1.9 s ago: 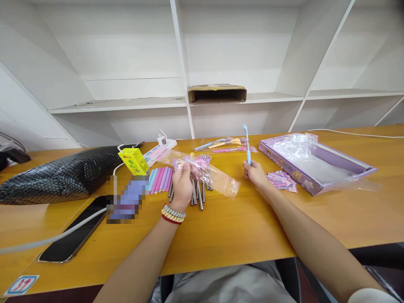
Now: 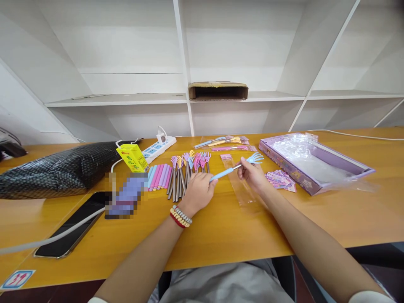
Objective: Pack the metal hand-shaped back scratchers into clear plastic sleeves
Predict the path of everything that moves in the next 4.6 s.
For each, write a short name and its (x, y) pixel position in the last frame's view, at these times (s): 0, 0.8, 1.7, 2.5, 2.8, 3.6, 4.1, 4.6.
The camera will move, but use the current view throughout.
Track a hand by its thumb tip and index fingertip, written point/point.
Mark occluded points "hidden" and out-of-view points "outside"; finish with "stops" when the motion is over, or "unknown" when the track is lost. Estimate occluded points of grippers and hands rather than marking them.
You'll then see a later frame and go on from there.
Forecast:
metal back scratcher with blue claw: (236, 167) (219, 174) (219, 179) (227, 172) (227, 172) (247, 163) (247, 161) (251, 158)
light blue handle grip: (222, 174) (209, 177) hidden (215, 179) (214, 178) hidden hidden (173, 162)
left hand: (215, 180)/(214, 183) (211, 178)/(212, 174) (219, 183)/(218, 181) (218, 181)/(218, 179) (217, 181)/(216, 179) (201, 177)/(198, 183) (184, 172)/(185, 172) (173, 164)/(176, 160)
right hand: (241, 159)/(238, 166) (229, 172)/(227, 178) (228, 173)/(227, 185) (242, 159)/(241, 169) (234, 165)/(235, 175) (299, 143)/(297, 152) (322, 151)/(321, 155) (328, 154)/(329, 158)

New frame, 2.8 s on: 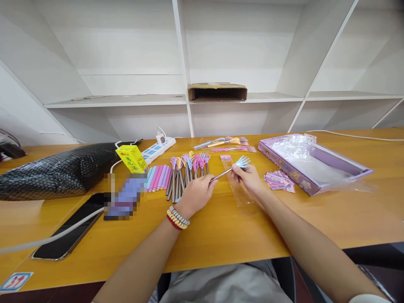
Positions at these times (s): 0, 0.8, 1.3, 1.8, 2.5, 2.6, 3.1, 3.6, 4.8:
metal back scratcher with blue claw: (226, 173) (246, 164) (246, 162) (250, 159) (228, 153) (227, 160) (228, 154) (229, 162) (228, 160)
light blue handle grip: (213, 179) hidden hidden (173, 163) (155, 165) (155, 165) (153, 164) (151, 165) (146, 164)
left hand: (216, 181)/(215, 180) (200, 178)/(198, 184) (183, 173)/(184, 173) (173, 165)/(175, 161) (156, 167)/(157, 164) (155, 167)/(157, 164) (154, 165)/(155, 162) (155, 161)/(152, 164) (153, 161)/(136, 156)
right hand: (233, 166)/(234, 175) (297, 144)/(295, 153) (321, 152)/(319, 156) (326, 155)/(327, 159) (319, 145)/(310, 147) (312, 145)/(308, 147) (305, 145)/(310, 147) (316, 145)/(310, 149) (331, 151)/(318, 151)

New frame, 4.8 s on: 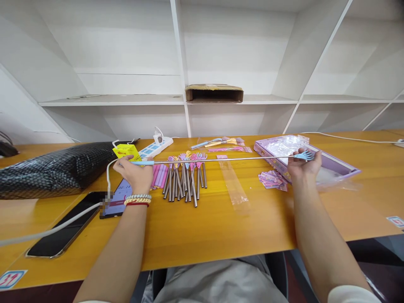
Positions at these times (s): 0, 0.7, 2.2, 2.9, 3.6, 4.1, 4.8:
metal back scratcher with blue claw: (223, 160) (226, 160) (228, 159) (213, 172) (226, 157) (248, 161) (232, 163)
light blue handle grip: (143, 163) (147, 162) (181, 167) (198, 175) (175, 166) (156, 167) (148, 168)
left hand: (150, 161)/(133, 156) (145, 167)/(139, 156) (178, 169)/(174, 171) (193, 177)/(187, 178) (165, 161)/(165, 170) (144, 162)/(146, 170) (137, 162)/(140, 167)
right hand: (321, 152)/(309, 151) (318, 158)/(311, 152) (289, 147)/(279, 146) (228, 166)/(226, 175) (273, 145)/(272, 155) (341, 154)/(330, 159) (318, 154)/(311, 151)

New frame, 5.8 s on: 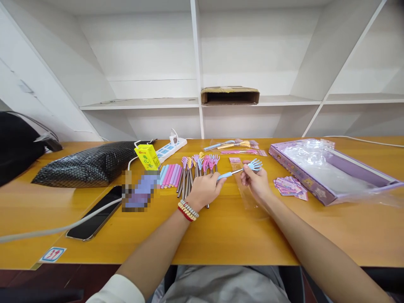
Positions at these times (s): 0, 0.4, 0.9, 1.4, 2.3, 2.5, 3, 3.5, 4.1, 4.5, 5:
metal back scratcher with blue claw: (237, 171) (235, 171) (238, 171) (239, 170) (251, 163) (257, 161) (263, 163) (272, 164) (271, 165) (307, 155) (280, 164)
light blue handle grip: (223, 176) (222, 175) (225, 176) (224, 176) (220, 176) (228, 177) (231, 183) (232, 185) (233, 187) (223, 184) (223, 179)
left hand: (224, 179)/(218, 181) (221, 178)/(219, 176) (223, 179)/(222, 178) (223, 179)/(222, 180) (223, 178)/(219, 180) (226, 180)/(225, 179) (242, 195)/(232, 187) (241, 192)/(228, 191) (241, 194)/(231, 188) (234, 190)/(224, 188) (228, 183)/(232, 178)
right hand: (246, 165)/(244, 164) (242, 170)/(238, 168) (241, 169)/(240, 169) (239, 172)/(237, 171) (263, 157)/(262, 160) (246, 160)/(242, 163) (239, 164)/(250, 177) (240, 167)/(254, 177) (242, 168)/(253, 178) (297, 147)/(300, 160) (281, 155)/(282, 159)

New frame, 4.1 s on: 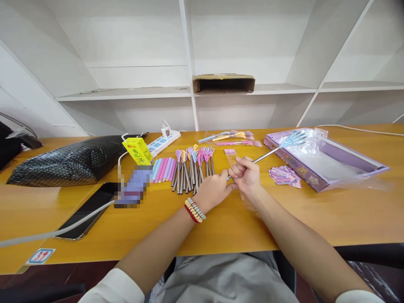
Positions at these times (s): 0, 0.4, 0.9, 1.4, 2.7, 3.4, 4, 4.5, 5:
metal back scratcher with blue claw: (266, 155) (302, 144) (275, 154) (267, 160) (266, 165) (266, 164) (264, 163) (263, 163) (254, 160)
light blue handle grip: (228, 178) (218, 176) (218, 171) (218, 174) (149, 168) (153, 171) stops
left hand: (237, 185)/(226, 180) (230, 181)/(220, 180) (223, 175)/(227, 170) (225, 175)/(225, 167) (153, 156)/(146, 157) (160, 159)/(154, 161) (156, 158)/(153, 161) (146, 150)/(146, 150) (238, 195)/(237, 175)
right hand: (237, 159)/(249, 169) (292, 136)/(295, 149) (276, 145)/(277, 149) (268, 148)/(268, 154) (263, 151)/(262, 156) (263, 150)/(262, 155) (262, 150)/(260, 156) (261, 149)/(259, 156) (256, 152)/(254, 158)

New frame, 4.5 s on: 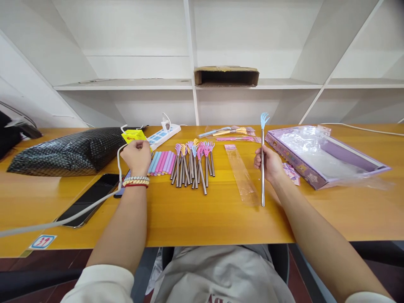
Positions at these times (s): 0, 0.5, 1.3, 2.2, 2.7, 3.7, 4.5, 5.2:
metal back scratcher with blue claw: (263, 159) (254, 156) (242, 167) (229, 176) (228, 170) (232, 167) (229, 163) (203, 152)
left hand: (146, 143)/(146, 143) (237, 190)/(236, 170) (212, 164)/(203, 176) (226, 184)/(212, 182) (222, 174)/(213, 174) (219, 170)/(215, 171) (214, 167)/(215, 166) (203, 161)/(199, 165)
right hand: (262, 146)/(259, 153) (257, 148)/(254, 154) (284, 142)/(271, 143) (252, 158)/(244, 143) (237, 169)/(237, 170) (240, 164)/(243, 160) (242, 162)/(245, 154) (235, 165)/(234, 164)

